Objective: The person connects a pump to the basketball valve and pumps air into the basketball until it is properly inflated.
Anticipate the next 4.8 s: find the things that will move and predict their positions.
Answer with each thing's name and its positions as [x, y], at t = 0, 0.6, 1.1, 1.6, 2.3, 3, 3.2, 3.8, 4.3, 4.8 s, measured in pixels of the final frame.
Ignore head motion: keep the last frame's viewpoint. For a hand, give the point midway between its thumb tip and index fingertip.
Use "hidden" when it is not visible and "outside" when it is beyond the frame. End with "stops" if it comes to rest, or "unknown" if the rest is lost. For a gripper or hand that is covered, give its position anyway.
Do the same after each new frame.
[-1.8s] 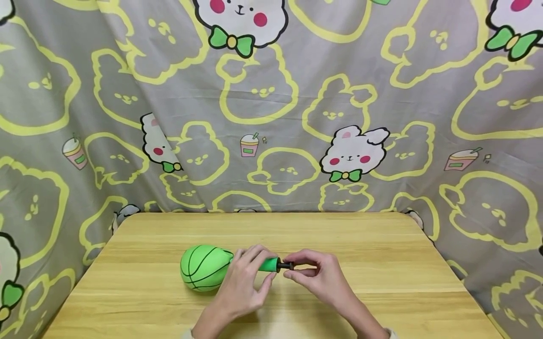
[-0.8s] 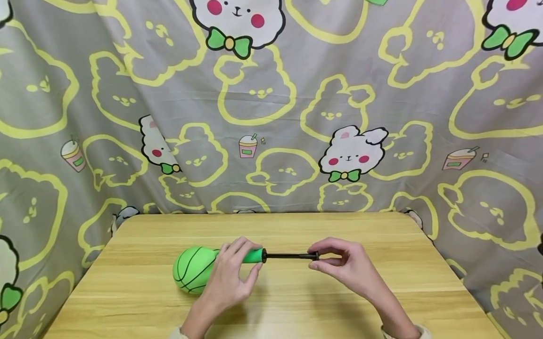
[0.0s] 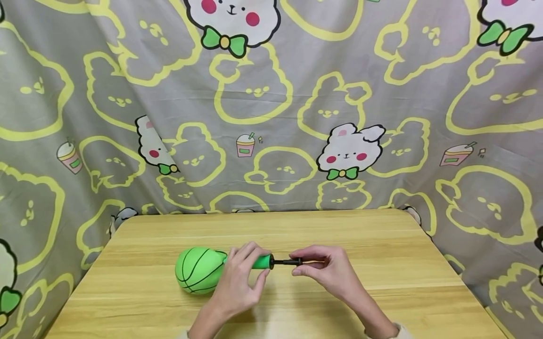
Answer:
green and black hand pump: [264, 262] [269, 265] [260, 259] [255, 255] [258, 259] [265, 264] [264, 261] [261, 266] stops
left hand: [271, 266] [276, 270] [268, 262] [262, 259] [265, 262] [272, 269] [272, 267] [268, 270] stops
right hand: [293, 266] [283, 269] [298, 263] [313, 258] [304, 262] [281, 268] [280, 266] [299, 273] [317, 271] [307, 270]

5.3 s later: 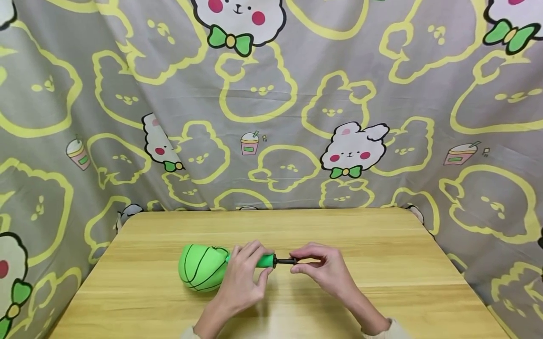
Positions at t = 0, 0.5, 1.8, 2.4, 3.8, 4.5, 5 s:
green and black hand pump: [266, 261] [268, 259] [262, 256] [263, 260] [258, 249] [265, 254] [269, 259]
left hand: [272, 265] [274, 264] [268, 260] [270, 265] [266, 253] [272, 257] [276, 263]
right hand: [291, 264] [284, 263] [315, 259] [288, 263] [314, 253] [317, 255] [298, 262]

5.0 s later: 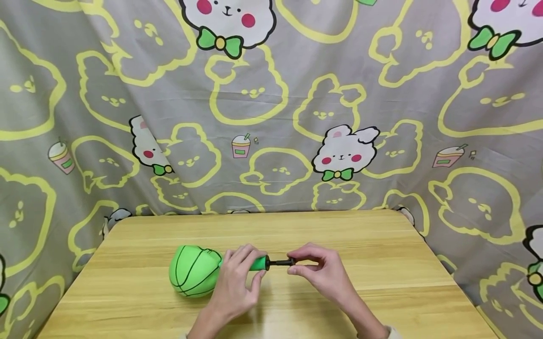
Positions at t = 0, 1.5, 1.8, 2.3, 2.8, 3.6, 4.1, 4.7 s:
green and black hand pump: [260, 264] [251, 257] [252, 258] [256, 260] [260, 263] [264, 266] [259, 263] [250, 257]
left hand: [267, 267] [257, 260] [260, 261] [264, 263] [267, 267] [273, 269] [267, 266] [258, 260]
right hand: [289, 265] [309, 258] [311, 258] [305, 261] [291, 266] [280, 271] [289, 267] [310, 258]

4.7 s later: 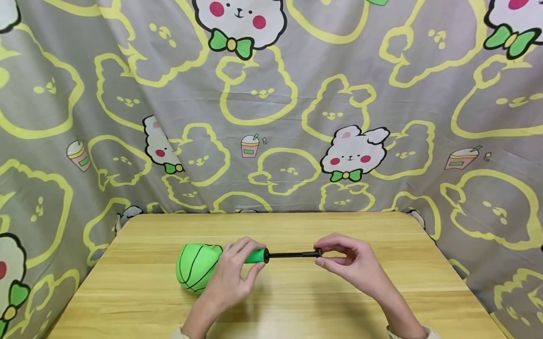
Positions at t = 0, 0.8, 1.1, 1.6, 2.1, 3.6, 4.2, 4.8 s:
green and black hand pump: [258, 256] [262, 258] [263, 261] [267, 263] [271, 265] [261, 257] [266, 261] [273, 266]
left hand: [266, 259] [269, 261] [271, 263] [275, 268] [279, 269] [269, 259] [276, 263] [283, 270]
right hand: [318, 258] [314, 259] [306, 263] [291, 267] [288, 270] [319, 255] [305, 262] [291, 270]

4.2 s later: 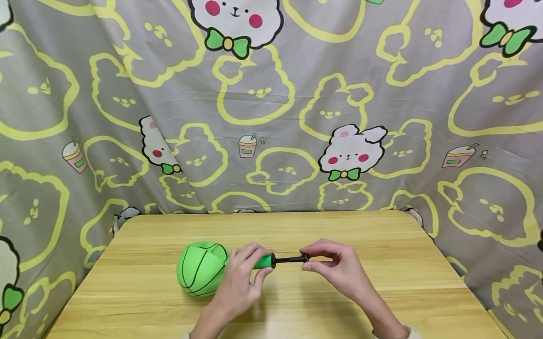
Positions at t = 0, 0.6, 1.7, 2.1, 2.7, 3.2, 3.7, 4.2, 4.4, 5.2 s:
right hand: [303, 262] [289, 270] [312, 262] [321, 260] [305, 264] [293, 267] [287, 269] [298, 266] [303, 264] [322, 259]

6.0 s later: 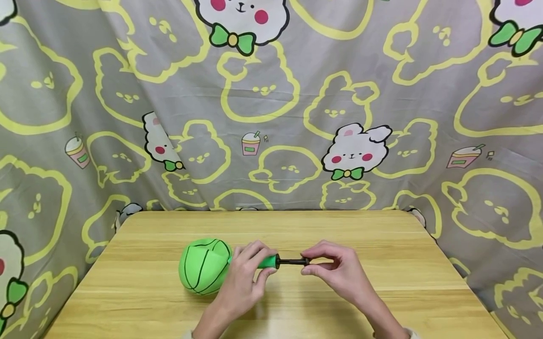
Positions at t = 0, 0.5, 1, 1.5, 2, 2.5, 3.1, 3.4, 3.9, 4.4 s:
right hand: [303, 265] [291, 270] [295, 271] [311, 265] [325, 262] [321, 265] [297, 269] [291, 271] [297, 269] [313, 266]

